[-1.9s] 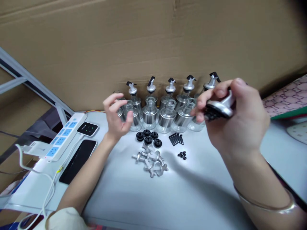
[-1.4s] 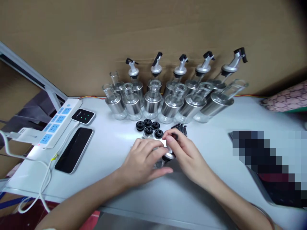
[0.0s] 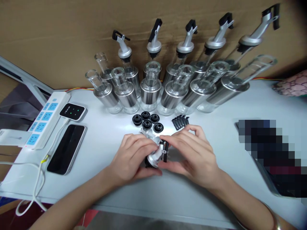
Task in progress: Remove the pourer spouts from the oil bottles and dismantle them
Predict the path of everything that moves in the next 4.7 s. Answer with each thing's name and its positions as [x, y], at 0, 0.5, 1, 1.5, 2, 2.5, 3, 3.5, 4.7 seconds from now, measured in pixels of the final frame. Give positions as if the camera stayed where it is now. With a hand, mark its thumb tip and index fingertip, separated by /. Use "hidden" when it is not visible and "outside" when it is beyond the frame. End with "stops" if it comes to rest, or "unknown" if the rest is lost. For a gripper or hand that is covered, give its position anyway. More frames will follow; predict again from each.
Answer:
silver spout body: [156, 155] [159, 169] [158, 174] [161, 183] [178, 215] [176, 210] [175, 208] [174, 206] [173, 202]
black flip lever: [166, 151] [167, 158] [166, 164] [191, 152] [193, 128] [195, 119] [192, 124] [187, 125] hidden
small black rubber plug: hidden hidden hidden [168, 166] [187, 200] [184, 198] [182, 196] [181, 192] [180, 189]
black ribbed stopper: [149, 163] [152, 178] [151, 178] [149, 189] [162, 224] [162, 220] [162, 216] [162, 212] [161, 208]
left hand: [164, 178]/[157, 150] [167, 194]/[159, 165] [161, 192]/[154, 174] [161, 202]/[158, 181] [181, 223]/[171, 201] [178, 224]/[170, 200] [177, 222]/[170, 198] [179, 222]/[170, 196] [178, 221]/[169, 194]
right hand: [157, 161]/[160, 142] [165, 172]/[162, 154] [166, 165]/[168, 166] [201, 145]/[193, 162] [205, 125]/[201, 134] [203, 118]/[205, 120] [198, 125]/[195, 128] [194, 126]/[188, 125] [177, 136]/[173, 124]

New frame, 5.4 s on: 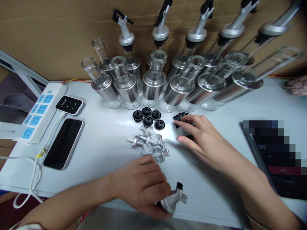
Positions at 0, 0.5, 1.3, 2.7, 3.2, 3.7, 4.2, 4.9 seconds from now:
silver spout body: [173, 199] [169, 189] [166, 178] [166, 173] [168, 176] stops
small black rubber plug: [179, 186] [175, 173] [172, 163] [177, 160] [194, 143] [202, 131] [193, 135] [184, 150]
black ribbed stopper: [161, 205] [158, 193] [155, 184] [154, 173] [155, 179] stops
left hand: [177, 220]/[170, 192] [171, 211]/[167, 185] [166, 197]/[164, 172] [162, 190]/[167, 164] [167, 191]/[167, 168] [167, 192]/[166, 167] [167, 194]/[166, 167] [166, 196]/[165, 167]
right hand: [176, 137]/[174, 123] [178, 135]/[177, 123] [211, 122]/[196, 115] [176, 160]/[173, 168] [190, 142]/[194, 154] [202, 134]/[203, 137] [200, 135]/[191, 135] [191, 145]/[187, 139]

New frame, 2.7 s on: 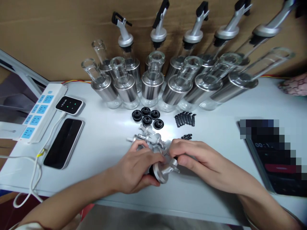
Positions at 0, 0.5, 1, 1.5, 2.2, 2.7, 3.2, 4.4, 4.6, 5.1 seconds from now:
small black rubber plug: [175, 158] [191, 140] [199, 130] [191, 134] [183, 148] [178, 152] [173, 150] [193, 138] [192, 137] hidden
black ribbed stopper: [153, 171] [154, 177] stops
left hand: [160, 186]/[165, 162] [165, 188]/[165, 166] [165, 189]/[165, 165] [165, 190]/[164, 165] [164, 192]/[163, 165] [162, 191]/[164, 164] [162, 191]/[164, 164] [163, 190]/[163, 165] stops
right hand: [174, 157]/[171, 165] [187, 140]/[191, 151] [199, 133]/[200, 135] [198, 133]/[190, 134] [190, 144]/[185, 138] [179, 149]/[176, 150] [177, 148]/[174, 151] [199, 141]/[192, 139] [198, 139]/[193, 138] [197, 143]/[195, 138]

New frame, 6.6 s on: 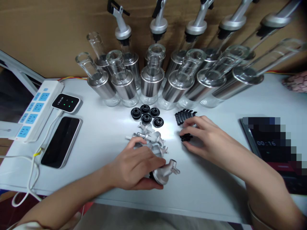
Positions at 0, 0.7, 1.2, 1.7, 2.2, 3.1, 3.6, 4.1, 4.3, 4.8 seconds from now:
right hand: [185, 139]/[180, 137] [189, 139]/[183, 133] [190, 139]/[182, 137] [194, 139]/[182, 136] [189, 141]/[182, 136] [189, 138]/[182, 138] [186, 139]/[183, 133] [185, 133]/[182, 132] [188, 132]/[184, 131] [191, 138]/[187, 132]

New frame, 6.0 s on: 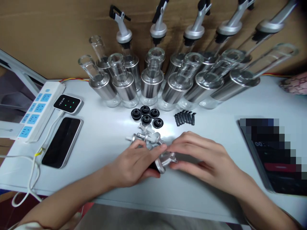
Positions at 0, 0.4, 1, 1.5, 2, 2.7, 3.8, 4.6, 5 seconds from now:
silver spout body: [164, 161] [164, 153] [165, 151] [165, 152] [164, 153] [165, 150] [160, 159] [159, 157] [163, 158]
black ribbed stopper: [153, 166] [154, 153] [157, 151] [156, 150] [155, 153] [156, 150] [151, 158] [150, 157] [153, 157]
left hand: [161, 176]/[172, 145] [155, 164]/[156, 149] [150, 155]/[157, 148] [148, 151]/[149, 152] [146, 152]/[148, 156] [150, 154]/[149, 153] [150, 161]/[150, 156] [156, 166]/[150, 155] [157, 165]/[150, 158]
right hand: [172, 164]/[165, 155] [169, 155]/[167, 150] [171, 152]/[167, 147] [170, 152]/[168, 148] [169, 153]/[166, 148] [174, 151]/[170, 147] [167, 158]/[165, 157] [176, 153]/[164, 148] [172, 156]/[168, 152]

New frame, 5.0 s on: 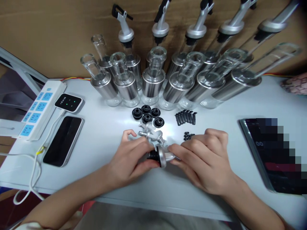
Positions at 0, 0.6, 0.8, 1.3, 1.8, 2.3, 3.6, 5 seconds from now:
silver spout body: [165, 157] [161, 159] [159, 162] [165, 173] [166, 162] [180, 134] [181, 131] [158, 150]
black ribbed stopper: [154, 156] [151, 155] [149, 158] [154, 171] [155, 163] [142, 136] [136, 115] [134, 112]
left hand: [159, 164]/[151, 157] [153, 158]/[153, 159] [155, 163]/[146, 164] [157, 171]/[138, 175] [153, 161]/[144, 163] [140, 140]/[135, 138] [139, 112]/[139, 109] [136, 130]/[141, 119]
right hand: [174, 154]/[170, 150] [170, 157]/[168, 155] [170, 163]/[168, 158] [179, 166]/[179, 177] [167, 151]/[186, 177] [186, 131]/[188, 154] [180, 139]/[185, 152] [152, 152]/[152, 138]

